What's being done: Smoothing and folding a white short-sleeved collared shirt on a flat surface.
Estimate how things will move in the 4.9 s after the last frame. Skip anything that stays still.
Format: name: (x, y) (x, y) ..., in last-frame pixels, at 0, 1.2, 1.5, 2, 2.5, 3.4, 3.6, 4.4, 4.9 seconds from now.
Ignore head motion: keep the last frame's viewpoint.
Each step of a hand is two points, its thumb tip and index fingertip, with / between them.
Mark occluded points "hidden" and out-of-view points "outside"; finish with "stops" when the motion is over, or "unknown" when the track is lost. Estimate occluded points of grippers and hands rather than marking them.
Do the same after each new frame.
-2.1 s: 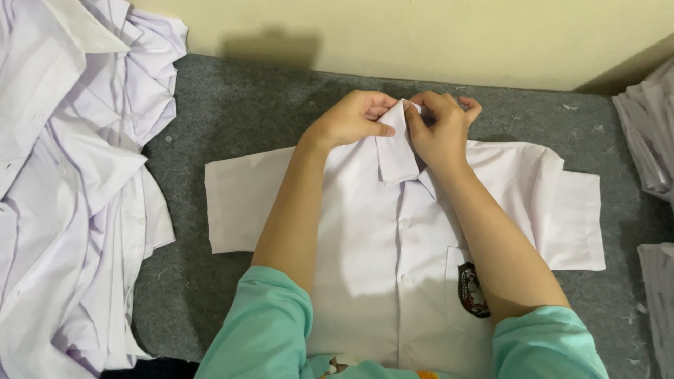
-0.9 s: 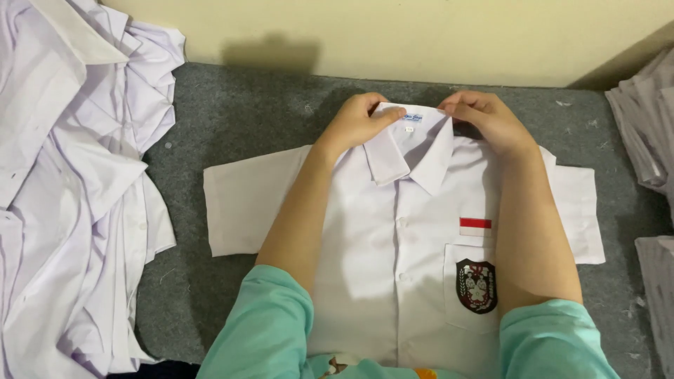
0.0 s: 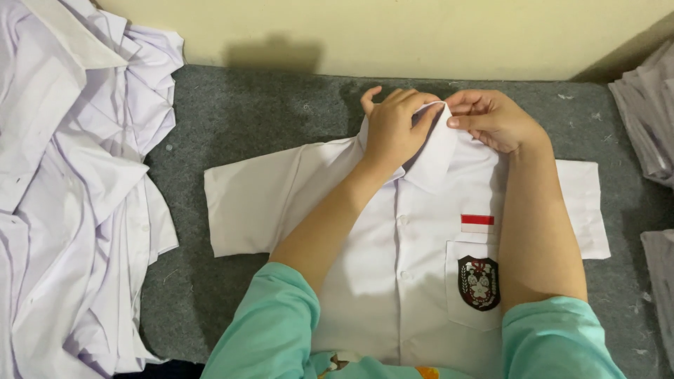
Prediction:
left hand: (437, 107)/(437, 102) (446, 120)/(450, 120) (449, 109)/(453, 111) (372, 99)/(373, 116) (387, 136)/(384, 134) (377, 138)/(367, 130) (381, 134)/(375, 119) (405, 99)/(381, 110) (385, 83)/(357, 110)
right hand: (453, 125)/(448, 109) (453, 126)/(444, 122) (451, 119)/(448, 119) (439, 113)/(432, 116) (441, 115)/(436, 120) (439, 119)/(453, 136) (440, 113)/(453, 134) (437, 83)/(450, 121) (445, 80)/(465, 116)

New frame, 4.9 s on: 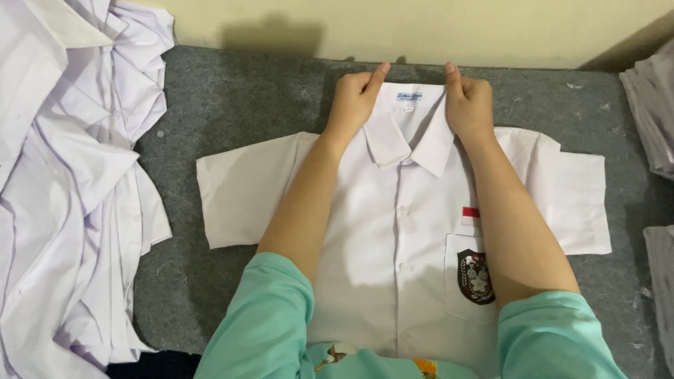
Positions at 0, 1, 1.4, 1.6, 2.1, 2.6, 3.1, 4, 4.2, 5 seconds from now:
left hand: (388, 67)/(357, 96) (409, 102)/(403, 98) (402, 91)/(401, 94) (399, 91)/(405, 77) (430, 95)/(432, 93) (441, 87)/(445, 94) (416, 78)/(425, 73) (384, 117)/(378, 111) (383, 118)/(376, 110) (371, 135)/(361, 122)
right hand: (449, 65)/(469, 103) (422, 100)/(432, 101) (425, 91)/(432, 97) (453, 73)/(437, 88) (461, 104)/(447, 93) (446, 111)/(448, 102) (437, 115)/(445, 106) (439, 113)/(441, 110) (442, 114)/(442, 109) (430, 123)/(439, 121)

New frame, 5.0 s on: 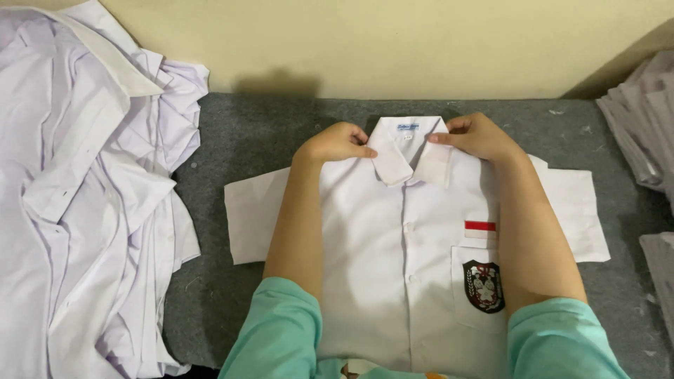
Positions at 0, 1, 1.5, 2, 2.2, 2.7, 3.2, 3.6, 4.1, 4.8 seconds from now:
left hand: (376, 158)/(367, 148) (227, 182)/(216, 194) (235, 241)/(192, 206) (239, 267)/(245, 252) (236, 259)/(223, 239) (382, 165)/(384, 189) (385, 182)/(385, 158) (385, 180)/(384, 155) (387, 171)/(386, 160) (385, 177)/(383, 162)
right hand: (427, 145)/(436, 144) (636, 186)/(651, 185) (612, 246)/(653, 213) (599, 264)/(629, 248) (601, 271)/(639, 254) (413, 187)/(412, 181) (388, 183)/(394, 164) (380, 192)/(389, 178) (384, 186)/(392, 177) (414, 162)/(418, 170)

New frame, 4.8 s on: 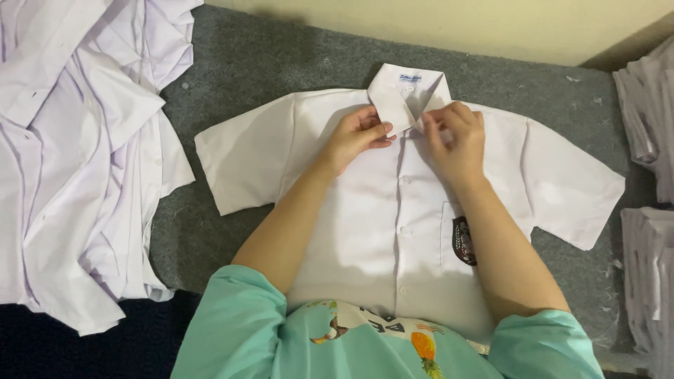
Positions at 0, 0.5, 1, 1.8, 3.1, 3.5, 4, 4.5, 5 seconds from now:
left hand: (390, 128)/(389, 112) (392, 136)/(384, 111) (388, 134)/(367, 104) (387, 139)/(384, 112) (392, 137)/(396, 122) (392, 133)/(397, 119) (372, 121)/(376, 100) (395, 133)/(395, 101) (394, 133)/(389, 95)
right hand: (424, 115)/(426, 123) (444, 148)/(440, 150) (434, 144)/(437, 143) (443, 150)/(450, 95) (444, 150)/(436, 129) (439, 142)/(437, 129) (454, 132)/(448, 120) (403, 133)/(427, 91) (408, 121)/(437, 87)

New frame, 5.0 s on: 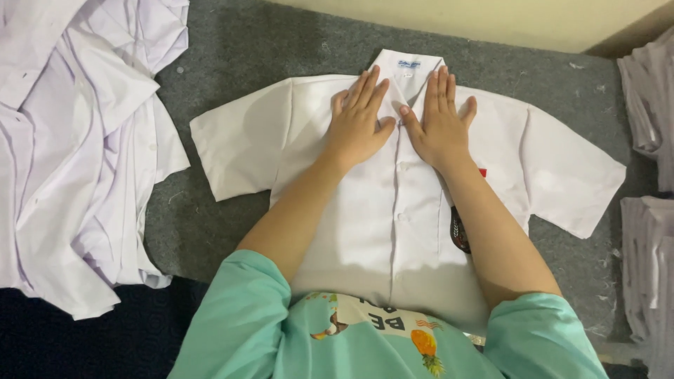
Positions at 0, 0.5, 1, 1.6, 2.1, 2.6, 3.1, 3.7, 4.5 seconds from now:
white short-sleeved collared shirt with pocket badge: (397, 212) (398, 210) (397, 206) (399, 205) (400, 201) (406, 177) (404, 171) (405, 185) (405, 197)
left hand: (392, 119)/(387, 81) (387, 120)/(388, 90) (392, 89)/(385, 57) (392, 87)/(377, 54) (386, 68)/(363, 70) (395, 41)/(366, 43) (390, 53)/(374, 41) (253, 131)/(214, 98) (253, 180)/(236, 187)
right hand: (405, 106)/(435, 72) (391, 108)/(430, 75) (390, 92)/(433, 69) (429, 86)/(435, 69) (447, 70)/(461, 87) (465, 48)/(485, 67) (458, 65)/(476, 56) (574, 181)/(596, 177) (563, 213)/(582, 214)

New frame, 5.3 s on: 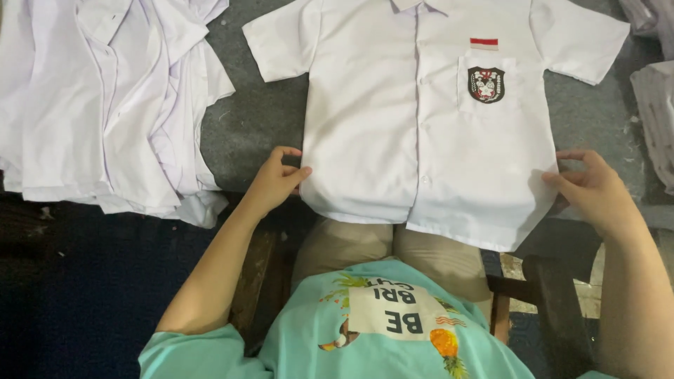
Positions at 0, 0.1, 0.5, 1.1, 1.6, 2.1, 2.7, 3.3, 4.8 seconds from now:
left hand: (308, 169)/(300, 157) (312, 179)/(307, 187) (308, 180)/(311, 177) (309, 204)/(301, 213) (282, 35)/(252, 21) (246, 11)/(243, 15) (247, 28)/(242, 51) outside/(251, 12) (269, 48)/(231, 11)
right hand: (546, 174)/(556, 163) (546, 186)/(559, 166) (560, 188)/(564, 173) (543, 181)/(562, 196) (372, 125)/(373, 97) (303, 37)/(325, 10) (294, 37)/(296, 12) (296, 45)/(301, 22) (296, 26)/(310, 5)

